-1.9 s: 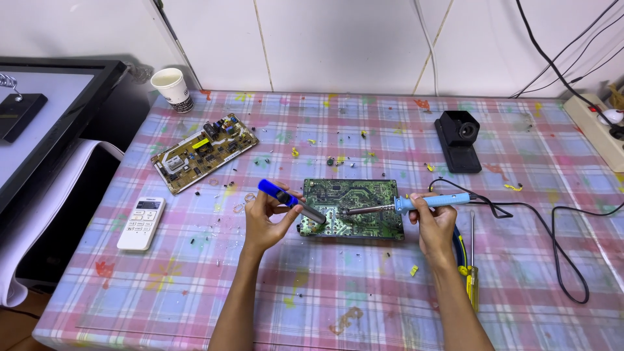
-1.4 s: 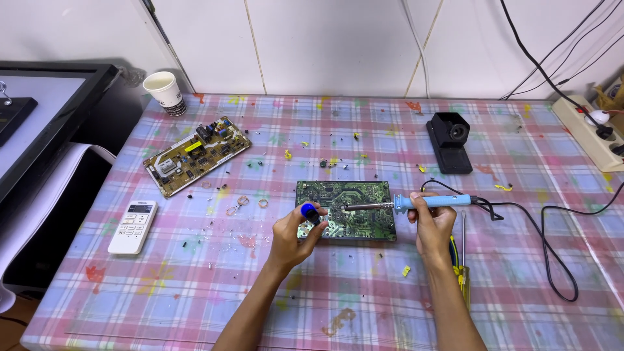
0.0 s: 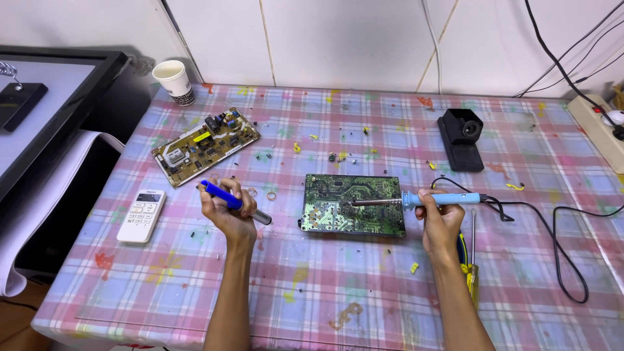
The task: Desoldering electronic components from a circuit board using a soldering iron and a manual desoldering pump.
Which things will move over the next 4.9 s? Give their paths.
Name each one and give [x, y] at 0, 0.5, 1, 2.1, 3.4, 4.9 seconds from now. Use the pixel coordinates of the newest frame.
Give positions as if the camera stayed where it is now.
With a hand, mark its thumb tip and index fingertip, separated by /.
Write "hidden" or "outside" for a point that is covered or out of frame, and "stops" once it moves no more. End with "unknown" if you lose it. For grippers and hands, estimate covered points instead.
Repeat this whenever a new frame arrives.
light blue soldering iron: [413, 200] [410, 200] [407, 201] [396, 206] [346, 186] [386, 196]
blue and silver desoldering pump: [236, 203] [237, 204] [238, 189] [265, 183] [256, 177] [259, 180]
left hand: [207, 190]/[216, 185] [223, 198]/[210, 202] [250, 185]/[230, 176] [272, 179]/[260, 174] [259, 174]/[248, 168] [265, 177]/[252, 172]
right hand: [418, 190]/[420, 193] [416, 192]/[419, 195] [412, 194]/[414, 197] [401, 196]/[401, 200] [337, 190]/[340, 181] [388, 189]/[390, 190]

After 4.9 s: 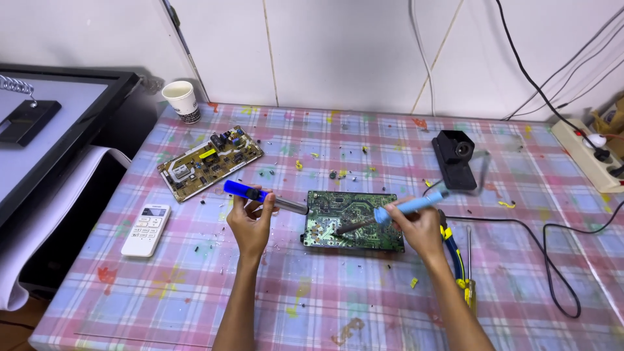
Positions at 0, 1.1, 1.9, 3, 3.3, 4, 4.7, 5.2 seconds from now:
light blue soldering iron: [386, 214] [400, 226] [375, 203] [364, 199] [365, 200] [377, 245] [360, 199] [362, 198]
blue and silver desoldering pump: [265, 198] [297, 209] [282, 203] [299, 213] stops
left hand: [271, 195]/[259, 189] [302, 209]/[292, 200] [287, 202]/[276, 193] [306, 217]/[299, 205] stops
right hand: [388, 207]/[390, 208] [406, 217]/[407, 219] [376, 193]/[377, 193] [363, 198]/[364, 189] [363, 200]/[366, 191] [376, 251]/[375, 245] [360, 199]/[362, 187] [360, 197]/[363, 185]

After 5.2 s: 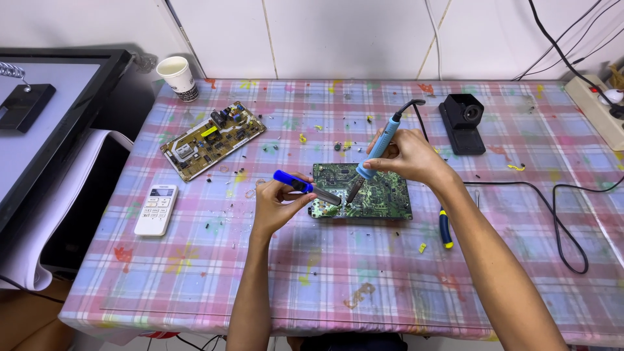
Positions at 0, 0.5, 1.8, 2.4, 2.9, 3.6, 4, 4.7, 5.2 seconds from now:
light blue soldering iron: [369, 168] [367, 169] [406, 207] [394, 190] [372, 167] [371, 169] [369, 171] [373, 166] [402, 173]
right hand: [367, 167]/[369, 155] [366, 168]/[371, 155] [414, 198]/[417, 200] [396, 181]/[403, 183] [367, 160]/[377, 164] [367, 166]/[372, 162] [367, 168]/[368, 162] [368, 160]/[378, 162] [400, 164]/[404, 176]

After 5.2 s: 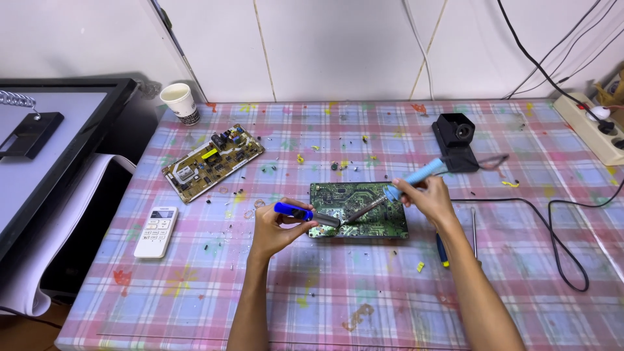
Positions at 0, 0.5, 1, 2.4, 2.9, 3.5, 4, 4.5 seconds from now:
light blue soldering iron: [396, 190] [406, 201] [417, 199] [412, 201] [409, 203] [403, 206] [393, 198] [389, 194]
blue and silver desoldering pump: [308, 215] [310, 216] [312, 215] [264, 214] [254, 213] [270, 194] [264, 192] [259, 192]
left hand: [315, 221]/[308, 208] [317, 222]/[311, 209] [318, 222]/[313, 208] [239, 208]/[272, 214] [246, 207]/[233, 206] [280, 193]/[269, 180] [270, 190]/[257, 182] [264, 189]/[251, 183]
right hand: [394, 182]/[399, 193] [411, 193]/[411, 195] [421, 190]/[423, 192] [417, 192]/[419, 193] [415, 194]/[417, 196] [407, 197]/[408, 200] [396, 188]/[399, 191] [394, 184]/[396, 185]

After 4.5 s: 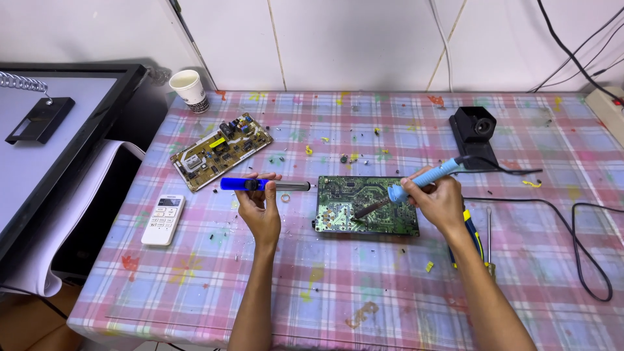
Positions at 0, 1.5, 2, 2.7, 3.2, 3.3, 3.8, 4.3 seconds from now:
light blue soldering iron: [400, 191] [372, 182] [404, 186] [437, 187] [411, 198] [410, 199] [410, 199] [389, 186]
blue and silver desoldering pump: [264, 185] [310, 204] [314, 207] [334, 208] [267, 202] [263, 197] [263, 204] [266, 207]
left hand: [269, 182]/[256, 176] [319, 210]/[309, 199] [324, 211]/[313, 202] [349, 213]/[344, 201] [281, 192]/[277, 197] [274, 193]/[268, 192] [234, 203]/[268, 208] [257, 199]/[259, 195]
right hand: [406, 181]/[407, 182] [365, 177]/[370, 174] [407, 176]/[410, 188] [444, 178]/[445, 182] [417, 187]/[417, 190] [415, 187]/[415, 191] [416, 188]/[415, 191] [389, 178]/[391, 182]

